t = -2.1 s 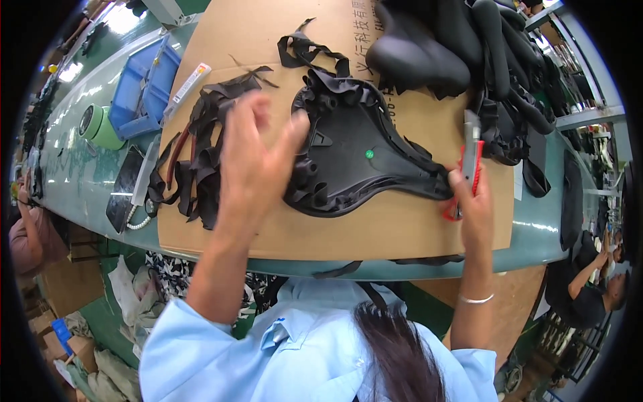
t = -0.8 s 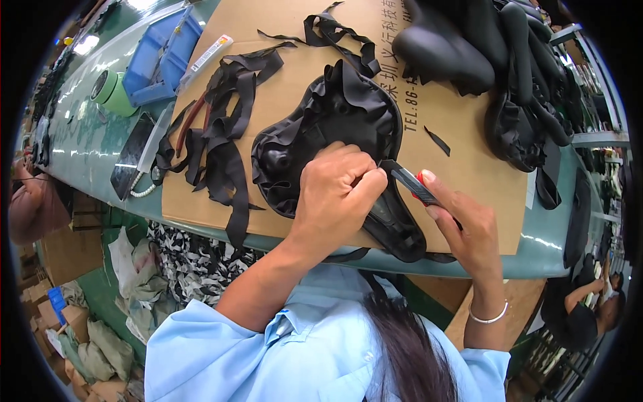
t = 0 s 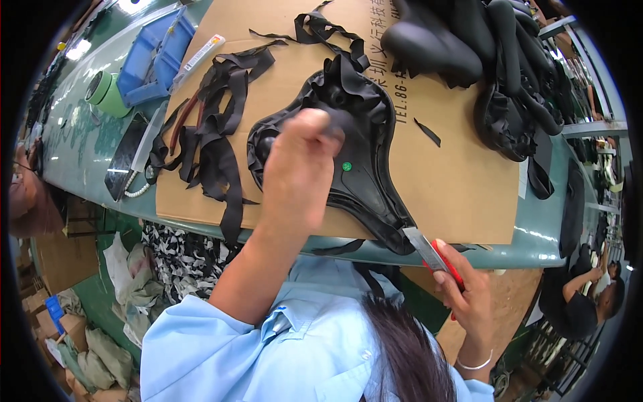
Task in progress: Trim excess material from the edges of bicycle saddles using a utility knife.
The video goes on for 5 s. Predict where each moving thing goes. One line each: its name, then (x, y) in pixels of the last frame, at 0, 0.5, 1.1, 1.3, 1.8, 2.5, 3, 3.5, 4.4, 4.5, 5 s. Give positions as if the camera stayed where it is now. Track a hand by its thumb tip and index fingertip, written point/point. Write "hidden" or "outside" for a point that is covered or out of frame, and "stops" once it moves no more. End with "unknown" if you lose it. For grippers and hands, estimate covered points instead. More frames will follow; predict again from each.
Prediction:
red utility knife: (438, 261) (381, 236) (410, 180) (424, 196) (394, 240) (425, 161) (412, 201) (405, 183) (419, 187) (421, 185) (406, 238)
black bicycle saddle: (337, 153) (316, 131) (309, 156) (307, 160) (314, 152) (323, 135) (344, 127) (326, 143) (332, 148) (335, 151) (329, 146)
long black trim strip: hidden hidden hidden hidden hidden hidden hidden (372, 78) (354, 104) (360, 104) (344, 89)
left hand: (307, 120)/(319, 145) (291, 147)/(268, 127) (379, 172)/(350, 178) (366, 185)/(352, 189) (320, 172)/(323, 176) (367, 147)/(350, 143) (361, 123)/(335, 133) (368, 10)/(370, 29) (350, 166)/(343, 160) (352, 148)/(340, 144) (353, 60)/(338, 80)
right hand: (435, 275)/(437, 241) (388, 240)/(390, 213) (391, 198)/(401, 176) (425, 211)/(431, 173) (401, 265)/(401, 220) (440, 182)/(426, 137) (410, 229)/(429, 181) (404, 207)/(417, 158) (422, 205)/(415, 163) (423, 199)/(416, 159) (405, 251)/(412, 206)

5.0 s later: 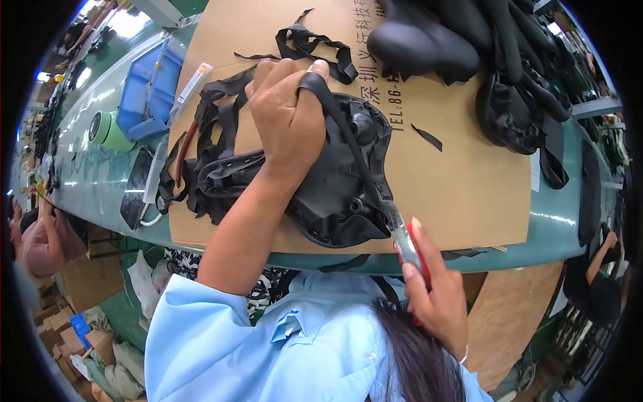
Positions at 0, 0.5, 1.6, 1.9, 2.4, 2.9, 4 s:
red utility knife: (410, 253) (441, 197) (509, 146) (522, 205) (508, 222) (463, 216) (440, 290)
black bicycle saddle: (323, 171) (344, 260) (341, 182) outside hidden hidden hidden
black bicycle saddle: (420, 45) (420, 45) (420, 45) (420, 45) (381, 68) (357, 156) (373, 175)
long black trim strip: (334, 109) (321, 177) (293, 94) stops
left hand: (335, 78)/(325, 101) (304, 125)/(333, 193) (323, 134)/(329, 115) outside (303, 40)/(317, 42) (413, 183)/(393, 179) (359, 138)/(370, 135)
right hand: (409, 267)/(415, 221) (449, 209)/(421, 175) (463, 177)/(492, 140) (503, 201)/(520, 182) (493, 218)/(505, 203) (442, 232)/(455, 211) (437, 307)/(452, 275)

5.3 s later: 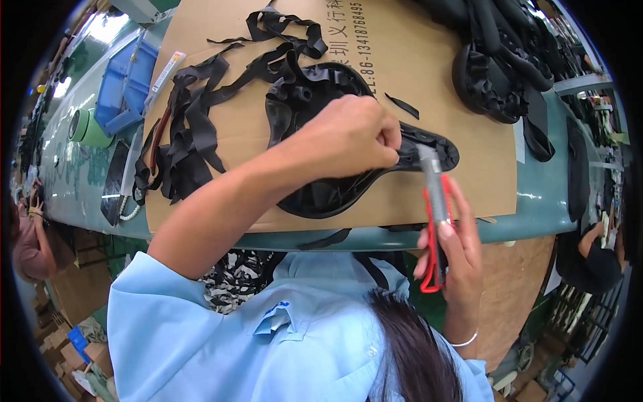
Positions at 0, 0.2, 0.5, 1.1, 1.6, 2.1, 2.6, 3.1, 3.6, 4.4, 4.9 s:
red utility knife: (436, 216) (414, 212) (371, 274) (384, 92) (393, 172) (407, 210) (404, 149) (401, 181) (388, 181) (424, 191) (445, 200)
black bicycle saddle: (342, 146) (343, 144) (343, 141) (311, 169) (304, 167) (307, 156) (306, 142) (316, 136) (308, 108) (343, 236) (349, 213)
long black trim strip: hidden hidden hidden hidden hidden (349, 181) (371, 76) (377, 103) (347, 54) (312, 45) (301, 50)
short black trim strip: hidden (398, 142) (386, 103) hidden hidden hidden hidden hidden hidden hidden hidden
left hand: (388, 155)/(379, 146) (393, 150)/(382, 145) (393, 111)/(385, 110) (305, 143)/(285, 151) (363, 170)/(354, 180) (319, 145)/(319, 163) (365, 42)/(361, 57) (372, 52)/(378, 53) (340, 32)/(327, 31) (306, 0)/(322, 52) (305, 67)/(278, 41)
right hand: (445, 224)/(445, 184) (421, 213)/(414, 177) (386, 278)/(374, 227) (374, 117)/(381, 92) (431, 202)/(405, 158) (421, 234)/(421, 186) (402, 173)/(408, 122) (403, 198)/(405, 148) (384, 197)/(392, 153) (440, 215)/(418, 167) (395, 230)/(453, 180)

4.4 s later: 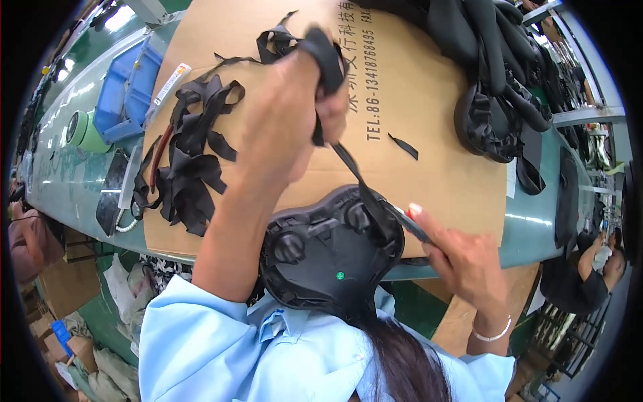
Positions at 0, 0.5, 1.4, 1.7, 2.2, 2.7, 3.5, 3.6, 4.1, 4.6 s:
red utility knife: (417, 229) (435, 237) (462, 206) (462, 207) (449, 207) (427, 212) (412, 293) (444, 289) (412, 267) (442, 272)
black bicycle saddle: (334, 256) (342, 237) outside hidden hidden hidden hidden hidden hidden hidden
black bicycle saddle: hidden outside outside outside (355, 172) (355, 170) (362, 190) (358, 179) (359, 186) (359, 178)
long black trim strip: (327, 85) (312, 83) (303, 91) stops
left hand: (330, 43)/(339, 100) (317, 105)/(292, 75) outside outside (301, 138)/(297, 124) (388, 193)/(377, 194) (380, 190)/(382, 179) (393, 271)/(395, 251) (365, 217)/(362, 212) (378, 214)/(378, 204)
right hand: (429, 251)/(413, 209) (387, 261)/(443, 219) (448, 204)/(464, 189) (447, 206)/(462, 191) (431, 216)/(444, 199) (430, 231)/(440, 194) (419, 309)/(428, 278) (437, 298)/(454, 271) (414, 281)/(397, 253) (456, 288)/(434, 257)

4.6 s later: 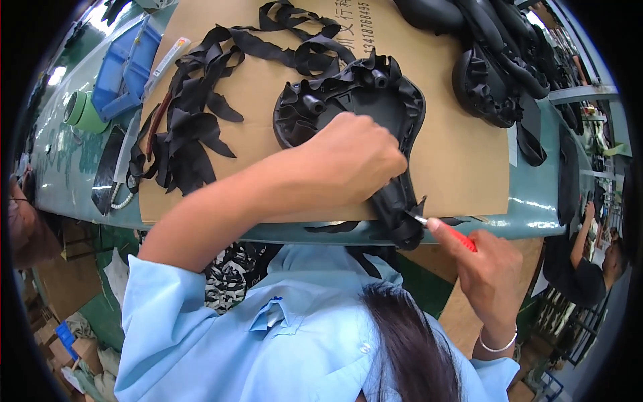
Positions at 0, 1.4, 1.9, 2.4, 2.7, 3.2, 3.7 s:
red utility knife: (452, 235) (413, 99) (415, 176) (408, 187) (430, 125) (421, 126) (404, 177)
black bicycle saddle: (362, 131) (347, 124) (339, 122) (332, 112) (342, 88) (326, 99) (342, 92)
long black trim strip: hidden hidden hidden hidden (420, 68) (391, 81) (369, 13)
left hand: (383, 173)/(382, 164) (301, 105)/(285, 104) (384, 164)/(375, 172) (347, 132)/(345, 142) (414, 66)/(394, 74) (396, 75)/(370, 70) outside
right hand: (468, 254)/(444, 217) (408, 115)/(406, 103) (441, 208)/(435, 161) (428, 223)/(423, 175) (429, 143)/(418, 100) (427, 150)/(426, 102) (408, 197)/(413, 145)

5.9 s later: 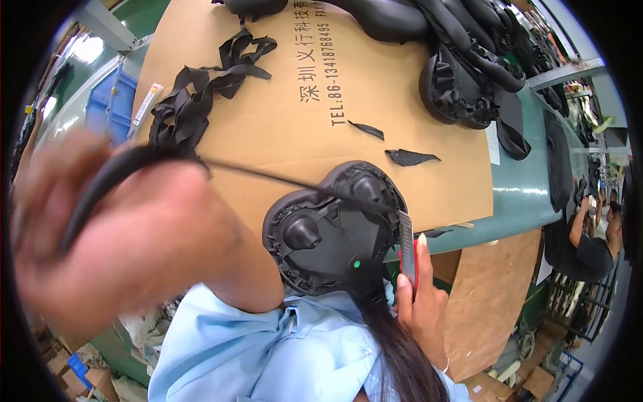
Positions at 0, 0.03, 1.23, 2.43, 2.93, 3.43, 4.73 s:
red utility knife: (408, 256) (408, 253) (472, 114) (490, 191) (437, 196) (397, 177) (399, 248)
black bicycle saddle: (337, 239) (328, 243) (345, 171) hidden hidden hidden hidden
black bicycle saddle: (251, 7) (251, 7) (251, 7) outside (339, 131) (335, 114) (345, 167)
long black trim strip: (166, 154) (185, 132) hidden (230, 216) stops
left hand: (78, 104)/(120, 98) (101, 89)/(141, 87) (317, 125)/(313, 117) outside (312, 112)/(291, 114) (353, 156)/(341, 159) (297, 107)/(304, 122)
right hand: (405, 281)/(424, 242) (407, 276)/(426, 236) (441, 141)/(473, 107) (474, 188)/(487, 176) (413, 210)/(424, 195) (404, 196)/(409, 156) (394, 266)/(408, 233)

